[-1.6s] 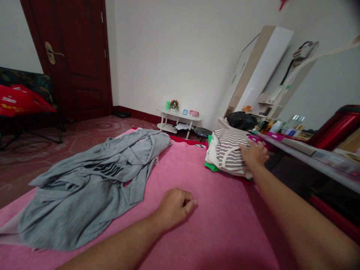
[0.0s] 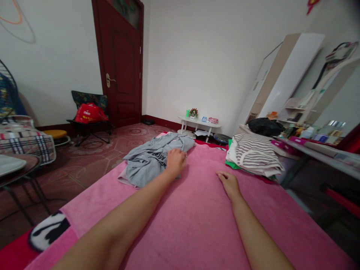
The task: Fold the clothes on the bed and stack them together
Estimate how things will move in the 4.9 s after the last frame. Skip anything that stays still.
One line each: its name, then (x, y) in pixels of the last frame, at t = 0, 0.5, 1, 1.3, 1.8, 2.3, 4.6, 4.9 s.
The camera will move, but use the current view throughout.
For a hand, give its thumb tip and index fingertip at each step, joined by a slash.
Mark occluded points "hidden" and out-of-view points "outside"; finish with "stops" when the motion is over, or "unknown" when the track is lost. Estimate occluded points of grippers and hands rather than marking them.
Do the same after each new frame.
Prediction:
gray T-shirt: (155, 157) (161, 160) (186, 178) (194, 181) (213, 179) (197, 186) (200, 189) (197, 187)
left hand: (185, 160)/(187, 158) (154, 142)/(151, 143) (233, 230)/(239, 224) (189, 159)/(190, 157) (186, 172)/(183, 155) (209, 176)/(213, 142) (182, 169)/(176, 152) (181, 172)/(184, 158)
right hand: (219, 175)/(216, 173) (218, 174)/(215, 174) (248, 170)/(235, 170) (211, 178)/(214, 167) (285, 165)/(297, 159) (218, 157)/(216, 152) (218, 182)/(224, 173) (218, 183)/(215, 173)

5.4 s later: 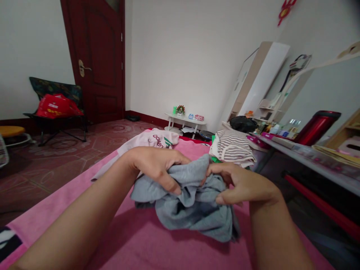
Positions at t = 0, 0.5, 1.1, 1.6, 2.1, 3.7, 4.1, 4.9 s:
gray T-shirt: (190, 201) (183, 165) (181, 168) (183, 156) (187, 158) (200, 160) (181, 206) (181, 206)
left hand: (180, 197)/(197, 186) (168, 151)/(165, 145) (168, 183)/(172, 174) (156, 132)/(153, 127) (160, 151)/(159, 144) (178, 151)/(172, 145) (189, 153)/(186, 155) (182, 175)/(185, 167)
right hand: (219, 201)/(202, 182) (204, 168)/(207, 161) (197, 194)/(196, 189) (228, 154)/(235, 149) (180, 182)/(170, 158) (258, 149)/(254, 146) (239, 149)/(237, 149) (209, 171)/(207, 169)

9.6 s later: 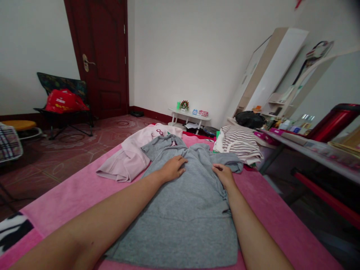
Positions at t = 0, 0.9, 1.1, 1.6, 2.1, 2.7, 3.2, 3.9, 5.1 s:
gray T-shirt: (184, 202) (184, 202) (184, 202) (184, 202) (184, 202) (184, 202) (184, 202) (185, 194) (195, 204)
left hand: (185, 170)/(189, 163) (185, 170)/(189, 162) (185, 170)/(189, 162) (185, 170)/(189, 163) (185, 170)/(189, 163) (185, 170)/(189, 162) (172, 175)/(173, 162) (163, 171)/(163, 160) (168, 169)/(175, 168)
right hand: (213, 167)/(212, 165) (212, 167)/(211, 165) (212, 167)/(212, 166) (212, 167)/(212, 165) (213, 167)/(212, 166) (211, 167)/(212, 164) (219, 181)/(218, 171) (244, 186)/(238, 179) (229, 176)/(224, 167)

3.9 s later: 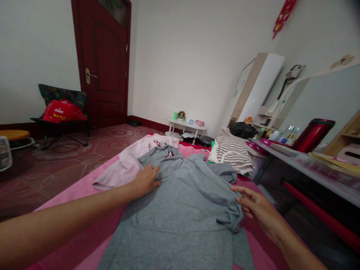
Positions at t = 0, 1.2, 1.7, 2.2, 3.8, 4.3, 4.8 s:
gray T-shirt: (180, 206) (190, 217) (194, 216) (195, 216) (180, 204) (182, 202) (183, 199)
left hand: (159, 183)/(159, 171) (164, 180)/(171, 179) (171, 177)/(173, 166) (163, 183)/(166, 178) unknown
right hand: (235, 196)/(230, 189) (222, 187)/(218, 178) (246, 190)/(242, 189) (220, 192)/(220, 189) (242, 240)/(229, 229) unknown

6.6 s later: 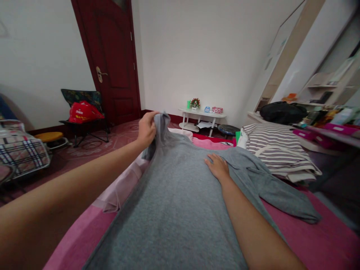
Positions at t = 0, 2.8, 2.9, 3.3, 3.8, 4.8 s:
gray T-shirt: (183, 202) (207, 210) stops
left hand: (157, 124)/(162, 119) (201, 182)/(201, 173) stops
right hand: (207, 160)/(208, 156) (221, 157)/(220, 148) (225, 153)/(222, 142) (222, 159)/(224, 154) unknown

